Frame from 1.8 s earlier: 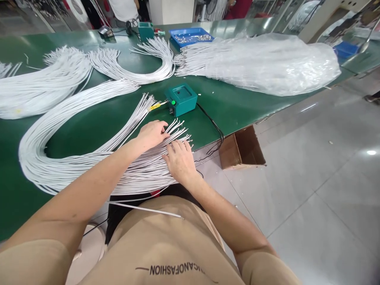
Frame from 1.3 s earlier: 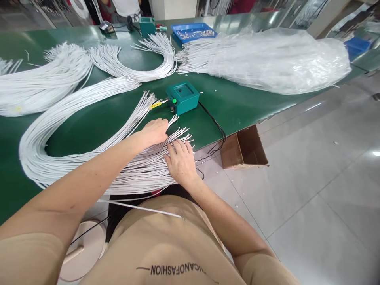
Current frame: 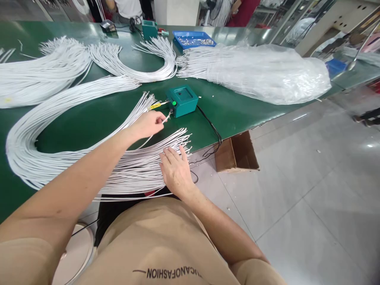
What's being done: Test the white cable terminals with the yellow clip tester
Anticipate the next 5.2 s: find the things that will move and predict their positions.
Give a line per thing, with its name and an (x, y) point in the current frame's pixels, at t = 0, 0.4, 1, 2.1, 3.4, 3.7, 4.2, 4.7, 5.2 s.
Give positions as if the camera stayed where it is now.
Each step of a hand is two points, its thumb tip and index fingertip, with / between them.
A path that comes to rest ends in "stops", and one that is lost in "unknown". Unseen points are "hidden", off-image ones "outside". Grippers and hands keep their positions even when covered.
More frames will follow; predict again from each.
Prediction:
single white cable: (148, 139) (139, 129) (134, 121) (141, 125) (144, 131) (144, 132) (144, 131) (144, 115) (145, 117)
left hand: (162, 125)/(165, 123) (149, 104)/(148, 103) (146, 98)/(143, 101) (144, 102)/(147, 94) (149, 111)/(148, 106) (149, 112)/(149, 106) (147, 110)/(146, 105) (147, 106)/(146, 103) (146, 99)/(150, 107)
right hand: (164, 163)/(160, 156) (157, 110)/(155, 114) (143, 89)/(145, 91) (147, 94)/(146, 101) (162, 101)/(161, 103) (162, 101)/(161, 103) (163, 97)/(160, 97) (139, 134)/(141, 139) (141, 139)/(143, 145)

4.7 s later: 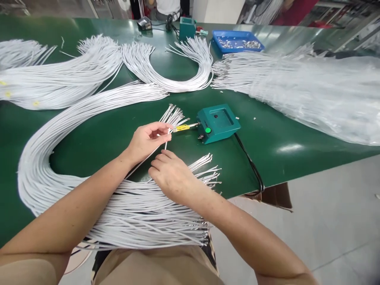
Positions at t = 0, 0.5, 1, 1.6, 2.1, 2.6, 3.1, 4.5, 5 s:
small bunch of white cables: (169, 118) (169, 118) (169, 118) (148, 136) (133, 125) (161, 133) (152, 123) (157, 126) (155, 127)
large bundle of white cables: (145, 212) (145, 212) (145, 212) (134, 223) (136, 226) (151, 231) stops
single white cable: (166, 146) (167, 154) (173, 164) (180, 171) hidden hidden hidden hidden hidden
single white cable: hidden hidden hidden hidden hidden hidden (160, 149) (166, 155) (165, 154)
left hand: (172, 137)/(171, 131) (173, 134)/(176, 141) (176, 144)/(173, 147) (149, 148)/(147, 141) (148, 134)/(147, 129) (179, 129)/(175, 127) (171, 121)/(164, 119) (172, 125)/(165, 124) (171, 124)/(165, 120)
right hand: (156, 172)/(157, 177) (158, 182)/(159, 187) (147, 196)/(153, 188) (147, 200)/(153, 187) (159, 209)/(154, 206) (177, 132)/(179, 141) (167, 111)/(170, 116) (171, 108)/(171, 120) (169, 114)/(169, 116)

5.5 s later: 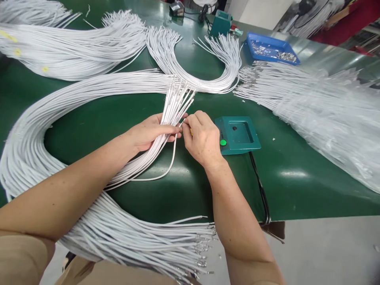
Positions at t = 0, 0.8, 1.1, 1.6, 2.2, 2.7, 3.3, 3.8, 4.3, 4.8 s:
single white cable: (170, 168) (172, 169) (173, 170) (172, 170) (160, 176) (169, 188) stops
left hand: (183, 130)/(186, 121) (183, 138)/(183, 126) (182, 139)/(183, 129) (181, 138)/(182, 131) (177, 132)/(177, 126) (179, 133)/(179, 124) (181, 132)/(174, 127) stops
right hand: (187, 122)/(183, 128) (208, 130)/(200, 132) (207, 131)/(200, 133) (204, 130)/(199, 131) (155, 162)/(159, 164) (165, 152)/(171, 160) (181, 120)/(182, 126) (169, 124)/(178, 123) (181, 120)/(182, 126) (182, 120)/(181, 118)

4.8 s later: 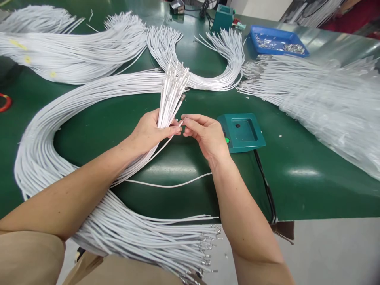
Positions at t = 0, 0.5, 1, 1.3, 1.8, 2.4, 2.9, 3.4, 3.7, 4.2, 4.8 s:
small bunch of white cables: (163, 127) (162, 128) (162, 128) (162, 127) (161, 128) (166, 130) (170, 131) (172, 132) (172, 132) (161, 126) (163, 124)
single white cable: (158, 152) (157, 152) (158, 157) (159, 158) (157, 159) (158, 160) (159, 157) (159, 157) (160, 157) (155, 158) (158, 184)
left hand: (182, 129)/(175, 123) (180, 129)/(174, 123) (183, 129)/(182, 115) (182, 130)/(183, 118) (181, 131)/(184, 118) (184, 133)/(184, 121) (186, 136)/(184, 124) (184, 138)/(184, 127) (184, 137)/(183, 128) (180, 130)/(178, 117) (182, 121)/(179, 120)
right hand: (183, 118)/(182, 117) (184, 117)/(185, 124) (182, 122)/(181, 127) (183, 121)/(183, 128) (190, 113)/(186, 126) (202, 129)/(198, 127) (207, 129)/(202, 132) (207, 128)/(202, 131) (202, 125)/(199, 123) (165, 145)/(163, 148) (158, 177)/(162, 180)

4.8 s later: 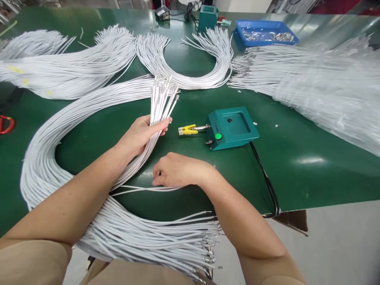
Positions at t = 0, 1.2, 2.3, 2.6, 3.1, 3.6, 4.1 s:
small bunch of white cables: (154, 127) (158, 132) (154, 131) (154, 131) (158, 132) (163, 133) (165, 133)
single white cable: (156, 186) (165, 176) stops
left hand: (173, 122)/(171, 121) (178, 133)/(169, 128) (176, 131)/(166, 125) (174, 127)/(170, 121) (175, 132)/(175, 119) (180, 135)/(177, 125) (180, 138)/(177, 132)
right hand: (155, 179)/(160, 181) (183, 105)/(175, 116) (175, 115)/(175, 116) (177, 119)/(174, 127) (193, 129)/(190, 129) (199, 125)/(194, 129) (198, 120)/(195, 118)

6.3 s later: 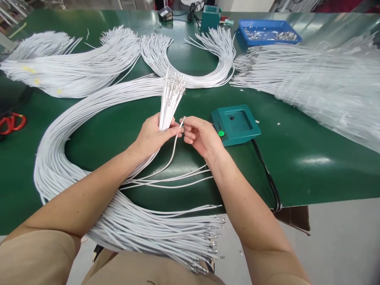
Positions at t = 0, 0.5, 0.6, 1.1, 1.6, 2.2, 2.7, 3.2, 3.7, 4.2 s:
single white cable: (170, 162) (171, 161) (170, 161) (169, 160) (170, 163) (172, 164) (173, 162) (169, 166) (166, 184) (176, 181)
left hand: (183, 130)/(174, 124) (180, 130)/(176, 126) (179, 129)/(174, 124) (181, 130)/(174, 124) (182, 131)/(183, 118) (184, 134)/(182, 123) (183, 136)/(182, 125) (178, 134)/(176, 123) (178, 121)/(176, 119) (185, 130)/(179, 126)
right hand: (183, 118)/(188, 125) (186, 111)/(181, 120) (185, 113)/(180, 119) (184, 120)/(185, 125) (183, 122)/(181, 130) (202, 125)/(194, 125) (203, 124)/(196, 128) (165, 143)/(166, 147) (159, 175)/(170, 181) (179, 117)/(185, 124)

